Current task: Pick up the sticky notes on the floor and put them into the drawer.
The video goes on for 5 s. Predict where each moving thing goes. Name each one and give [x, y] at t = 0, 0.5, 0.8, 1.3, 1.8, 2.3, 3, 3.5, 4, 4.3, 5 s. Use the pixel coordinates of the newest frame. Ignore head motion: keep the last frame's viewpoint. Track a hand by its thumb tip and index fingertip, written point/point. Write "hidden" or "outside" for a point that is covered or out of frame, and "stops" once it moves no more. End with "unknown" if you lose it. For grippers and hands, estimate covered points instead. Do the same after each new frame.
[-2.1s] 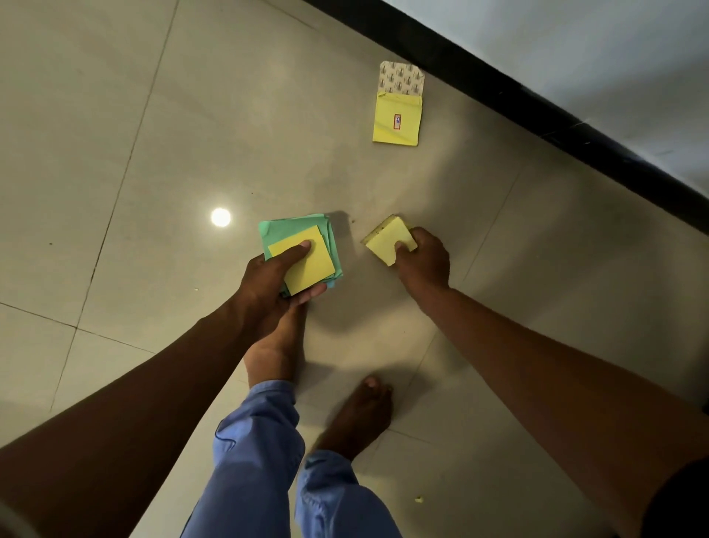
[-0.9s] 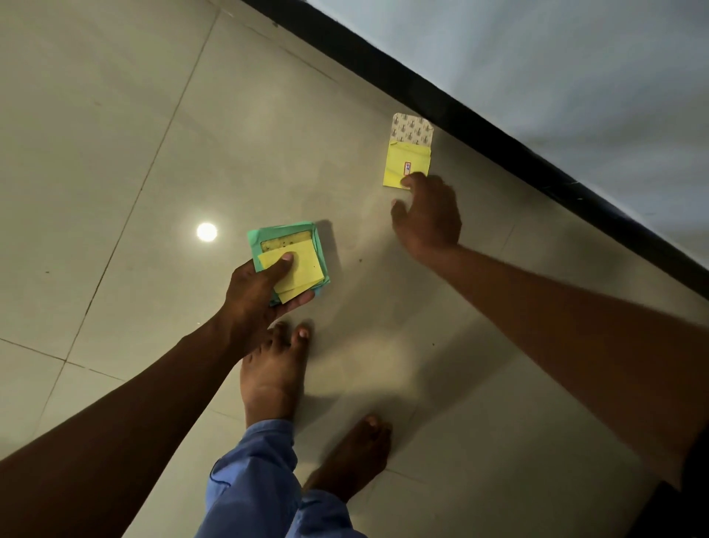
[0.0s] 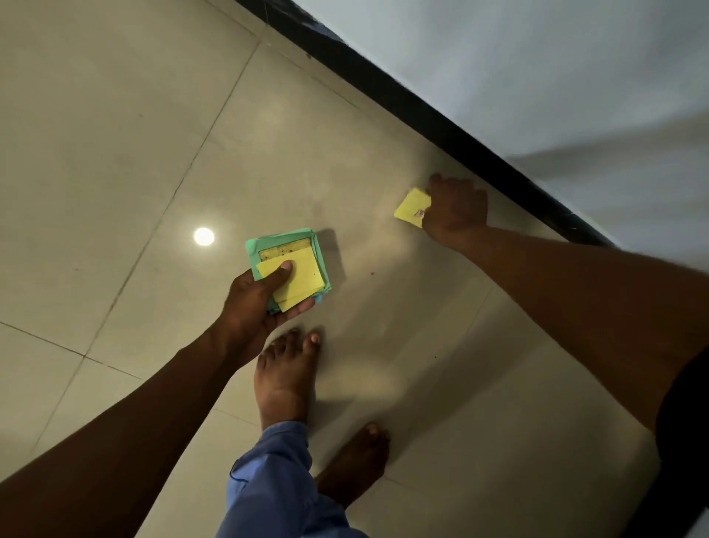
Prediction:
stack of green and yellow sticky notes: [288, 270] [292, 234] [320, 216] hidden hidden hidden hidden hidden hidden hidden hidden
plain yellow sticky note pad: [290, 273] [294, 242] [347, 244] hidden hidden hidden hidden hidden hidden hidden hidden
yellow sticky note pad with red logo and patterned flap: [415, 207] [396, 293] outside hidden hidden hidden hidden hidden hidden hidden hidden
left hand: [290, 268]/[294, 261] [299, 235]/[299, 227] unknown
right hand: [424, 215]/[436, 190] [417, 267]/[404, 268] outside unknown

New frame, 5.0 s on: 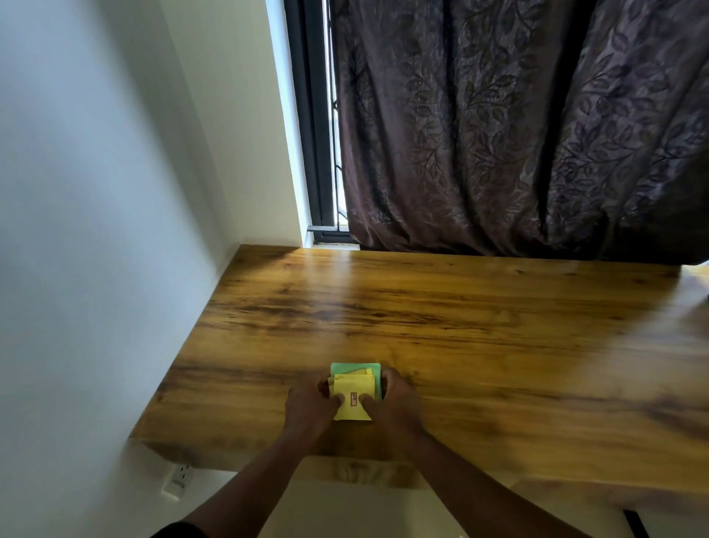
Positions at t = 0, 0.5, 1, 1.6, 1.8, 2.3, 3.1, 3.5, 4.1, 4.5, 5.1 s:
wooden desk drawer: [346, 470] [346, 470] [346, 470] [346, 470] [346, 470] [346, 470] [328, 503] outside outside stops
left hand: [340, 395]/[333, 377] [341, 396]/[330, 380] [341, 395]/[327, 382] [292, 465]/[308, 493] [287, 479]/[311, 493] [265, 465]/[304, 459] [258, 504]/[297, 501] outside outside outside outside
right hand: [360, 394]/[378, 370] [358, 395]/[380, 374] [361, 397]/[379, 377] [326, 479]/[324, 496] [341, 511]/[337, 518] [432, 477]/[406, 473] [440, 520]/[407, 514] outside outside outside outside

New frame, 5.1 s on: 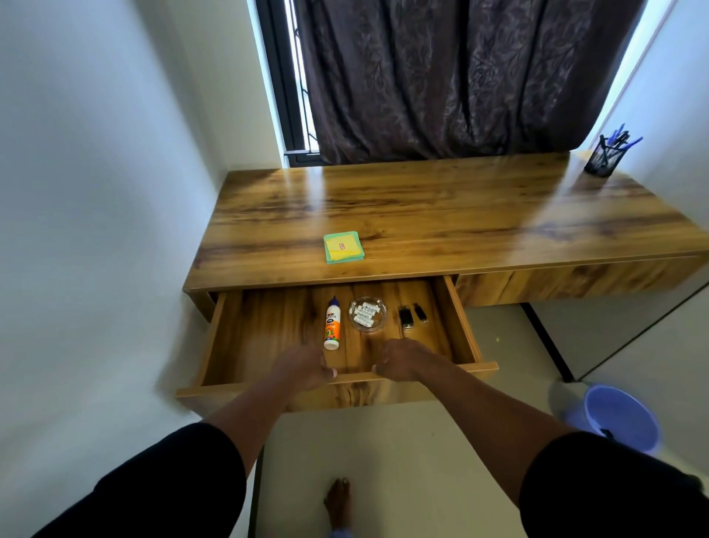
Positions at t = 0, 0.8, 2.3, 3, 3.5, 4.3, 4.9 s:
stack of green and yellow sticky notes: [343, 247] [343, 247] [339, 244] [372, 324] [376, 369] [372, 364] [372, 358]
yellow sticky note pad with red logo and patterned flap: [342, 246] [342, 246] [337, 249] [372, 330] [375, 376] [372, 369] [372, 361]
left hand: [334, 372]/[319, 368] [318, 300]/[318, 307] [333, 256]/[324, 246] [360, 329]/[349, 319] [364, 371]/[357, 366] [370, 386]/[366, 371] [359, 393]/[366, 333]
right hand: [372, 368]/[384, 369] [364, 305]/[368, 312] [335, 248]/[356, 238] [375, 329]/[379, 318] [377, 374]/[394, 355] [381, 386]/[378, 374] [382, 390]/[370, 336]

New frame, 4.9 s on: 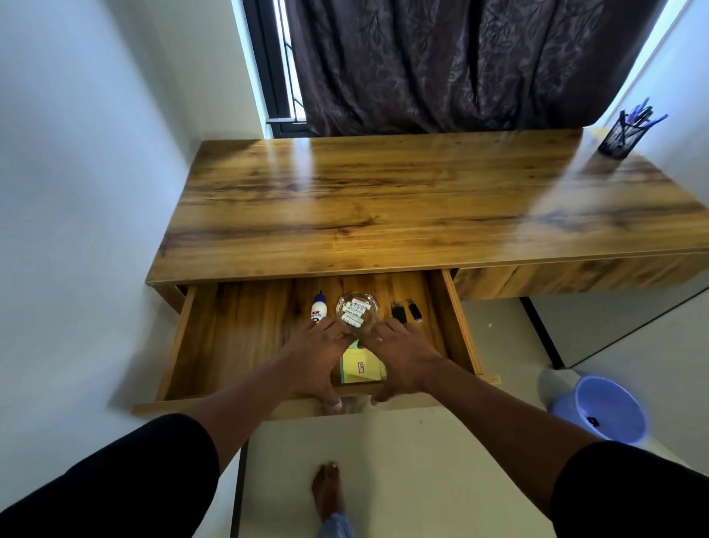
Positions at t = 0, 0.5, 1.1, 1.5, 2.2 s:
wooden desk drawer: [319, 372] [320, 332] [316, 301] [314, 292] [307, 286]
left hand: [347, 402]/[356, 333] [341, 342]/[337, 264] [336, 288]/[331, 267] [336, 269]/[337, 268] [346, 269]/[335, 269]
right hand: [372, 399]/[360, 337] [364, 340]/[363, 266] [361, 290]/[364, 254] [364, 274]/[363, 253] [354, 269]/[363, 254]

